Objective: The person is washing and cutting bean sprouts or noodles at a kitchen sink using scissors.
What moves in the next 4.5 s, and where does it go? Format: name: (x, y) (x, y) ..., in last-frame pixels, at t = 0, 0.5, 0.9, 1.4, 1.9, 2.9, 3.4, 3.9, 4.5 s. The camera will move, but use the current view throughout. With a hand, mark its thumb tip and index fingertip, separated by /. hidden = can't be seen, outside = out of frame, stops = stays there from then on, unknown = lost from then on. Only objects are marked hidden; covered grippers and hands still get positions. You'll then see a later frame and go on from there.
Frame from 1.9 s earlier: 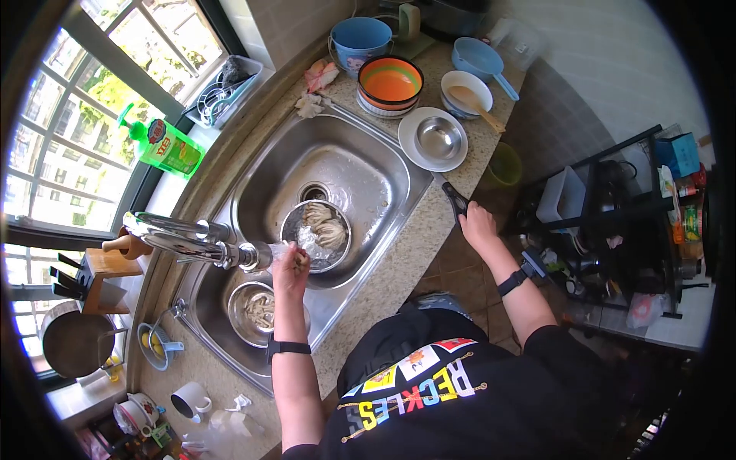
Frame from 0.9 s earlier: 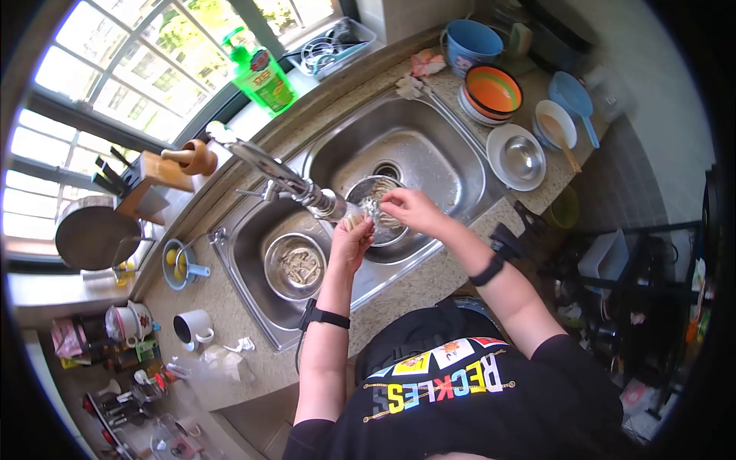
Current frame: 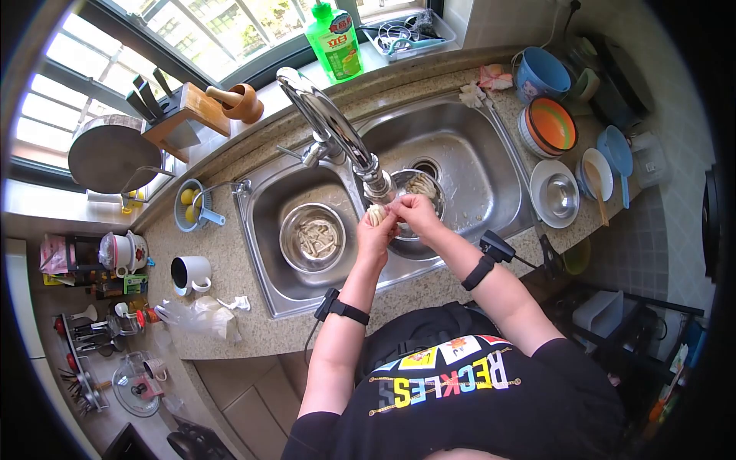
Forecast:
bunch of pale mushrooms: (376, 214) (386, 212) (381, 215) (379, 215) (383, 214) (392, 218) (397, 211) (405, 211) (409, 213)
left hand: (394, 209)/(389, 209) (399, 214)/(398, 206) (394, 215)/(392, 213) (385, 210)/(390, 213) (389, 210)/(392, 211) (383, 208)/(393, 221) (389, 206)/(395, 215) (399, 214)/(402, 214) (401, 202)/(409, 207)
right hand: (391, 201)/(388, 207) (393, 196)/(391, 202) (398, 189)/(392, 198) (393, 187)/(390, 200) (390, 198)/(392, 205) (394, 193)/(393, 200) (396, 193)/(395, 197) (394, 199)/(393, 200) (401, 193)/(402, 197)

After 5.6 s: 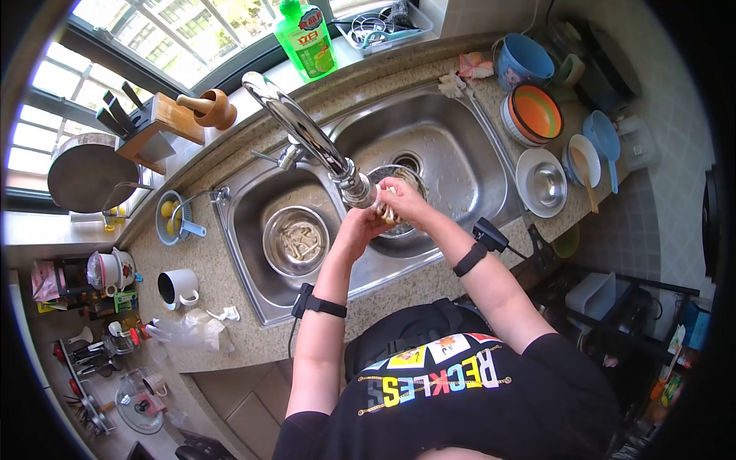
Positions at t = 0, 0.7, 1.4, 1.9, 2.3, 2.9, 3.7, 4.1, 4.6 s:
bunch of pale mushrooms: (386, 213) (367, 215) (362, 197) (291, 249) hidden hidden hidden hidden hidden
large bunch of pale mushrooms: (401, 179) (401, 179) (401, 179) (401, 179) (401, 179) (401, 179) (401, 179) (384, 180) (390, 178)
left hand: (377, 204)/(388, 201) (331, 215)/(348, 210) (329, 242)/(336, 237) (313, 269)/(319, 264) (320, 255)/(326, 250) (353, 237)/(359, 232) (363, 230)/(367, 225) (365, 232)/(369, 228) (379, 220)/(376, 213)
right hand: (375, 189)/(376, 193) (354, 184)/(350, 188) (358, 178)/(352, 181) (279, 230)/(287, 231) (363, 209)/(361, 207) (418, 205)/(417, 193) (397, 192)/(400, 182) (390, 194)/(394, 182) (396, 193)/(400, 183)

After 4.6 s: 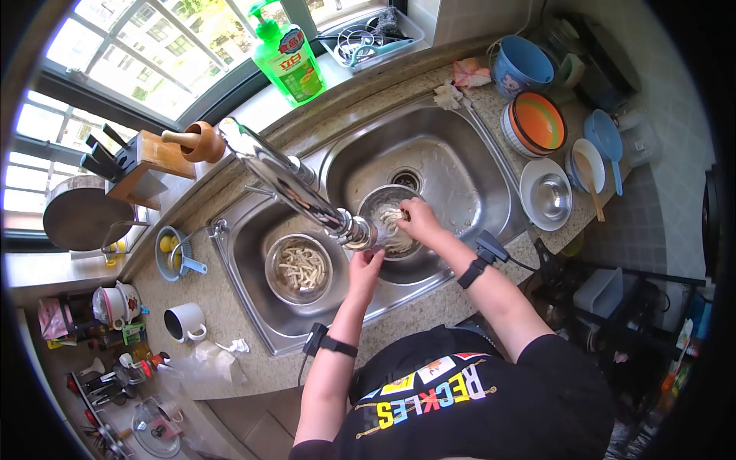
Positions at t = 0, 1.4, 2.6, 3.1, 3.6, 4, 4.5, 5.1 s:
black kitchen scissors: (543, 254) (543, 254) (543, 254) (543, 254) (540, 248) (540, 253) (450, 291) (429, 287)
large bunch of pale mushrooms: (391, 217) (384, 282) (406, 299) (408, 281) (425, 270) (411, 273) (422, 287) (435, 277)
left hand: (382, 249)/(379, 241) (387, 250)/(382, 234) (398, 268)/(394, 257) (394, 239)/(389, 232) (387, 234)/(385, 233) (390, 254)/(383, 246) (394, 254)/(386, 243) (396, 252)/(390, 239)
right hand: (398, 218)/(401, 207) (399, 238)/(390, 227) (402, 252)/(399, 246) (437, 247)/(429, 235) (546, 266)/(549, 255) (548, 273)/(554, 266) (451, 317)/(462, 305) (434, 322)/(452, 310)

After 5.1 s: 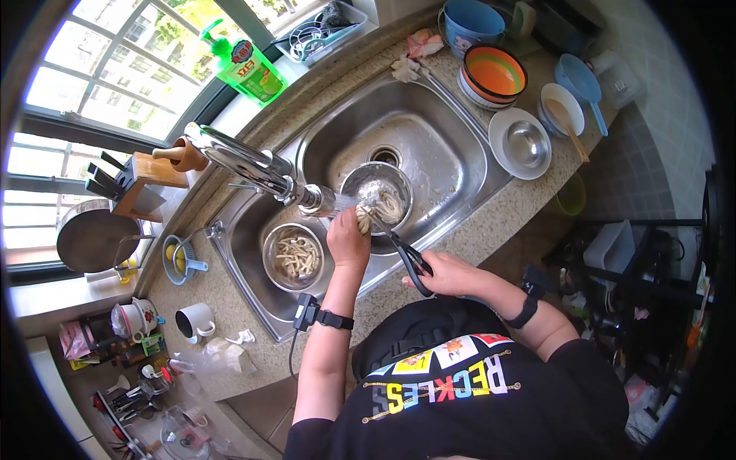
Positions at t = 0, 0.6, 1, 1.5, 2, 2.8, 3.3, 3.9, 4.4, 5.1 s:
black kitchen scissors: (404, 250) (413, 249) (409, 246) (417, 239) (504, 207) (520, 205) stops
large bunch of pale mushrooms: (363, 217) (368, 217) (371, 224) (369, 223) (354, 218) (349, 219) (336, 230) (331, 227) (326, 236) (332, 237)
left hand: (366, 219)/(356, 207) (375, 220)/(365, 208) (380, 225)/(372, 214) (380, 223)/(372, 215) (352, 204)/(351, 196) (359, 212)/(356, 202) (337, 227)/(344, 209) (342, 217)/(339, 210) (327, 225)/(329, 222) (336, 233)/(340, 221)
right hand: (407, 281)/(430, 270) (418, 271)/(435, 266) (414, 278)/(437, 263) (422, 264)/(439, 262) (508, 227)/(519, 225) (459, 207)/(462, 201) (335, 209)/(331, 212) (340, 207)/(339, 210) (344, 190)/(341, 191) (328, 217)/(331, 222)

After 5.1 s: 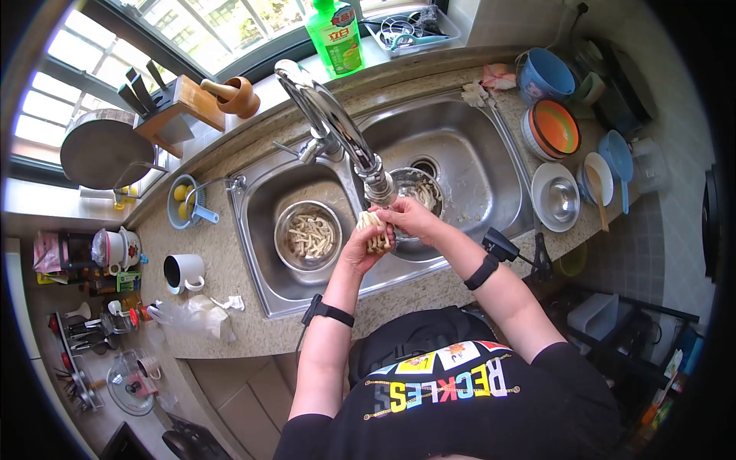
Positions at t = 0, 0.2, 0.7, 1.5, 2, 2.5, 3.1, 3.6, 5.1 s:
right hand: (379, 208)/(379, 214) (384, 204)/(385, 209) (387, 202)/(388, 207) (384, 204)/(386, 210) (388, 200)/(389, 209) (386, 199)/(381, 206) (387, 205)/(383, 205) (390, 199)/(388, 200) (388, 203)/(385, 210)

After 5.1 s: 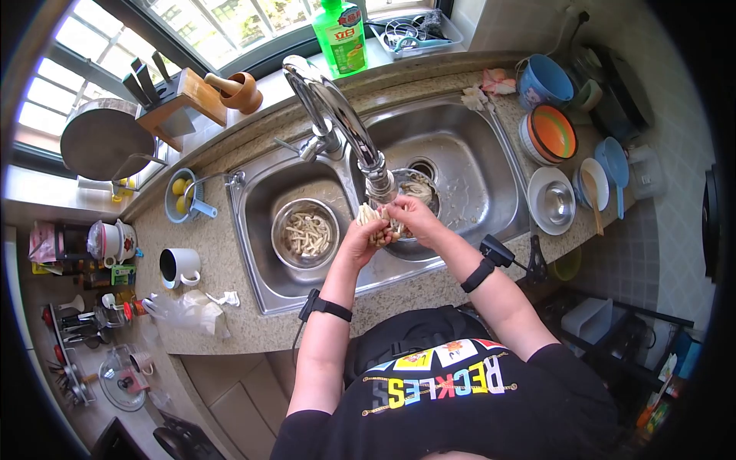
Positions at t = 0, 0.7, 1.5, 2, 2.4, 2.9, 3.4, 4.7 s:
large bunch of pale mushrooms: (376, 222) (378, 218) (373, 215) (368, 219) (365, 221) (369, 213) (349, 225) (329, 266)
left hand: (386, 219)/(386, 212) (384, 214)/(382, 206) (383, 220)/(383, 215) (380, 217)/(379, 211) (371, 228)/(378, 206) (383, 213)/(381, 207) (369, 221)/(366, 220) (347, 269)/(343, 265)
right hand: (388, 201)/(385, 208) (390, 193)/(387, 202) (387, 195)/(391, 207) (391, 188)/(389, 198) (379, 203)/(381, 211) (390, 200)/(392, 199) (390, 179)/(385, 188) (324, 212)/(324, 217)

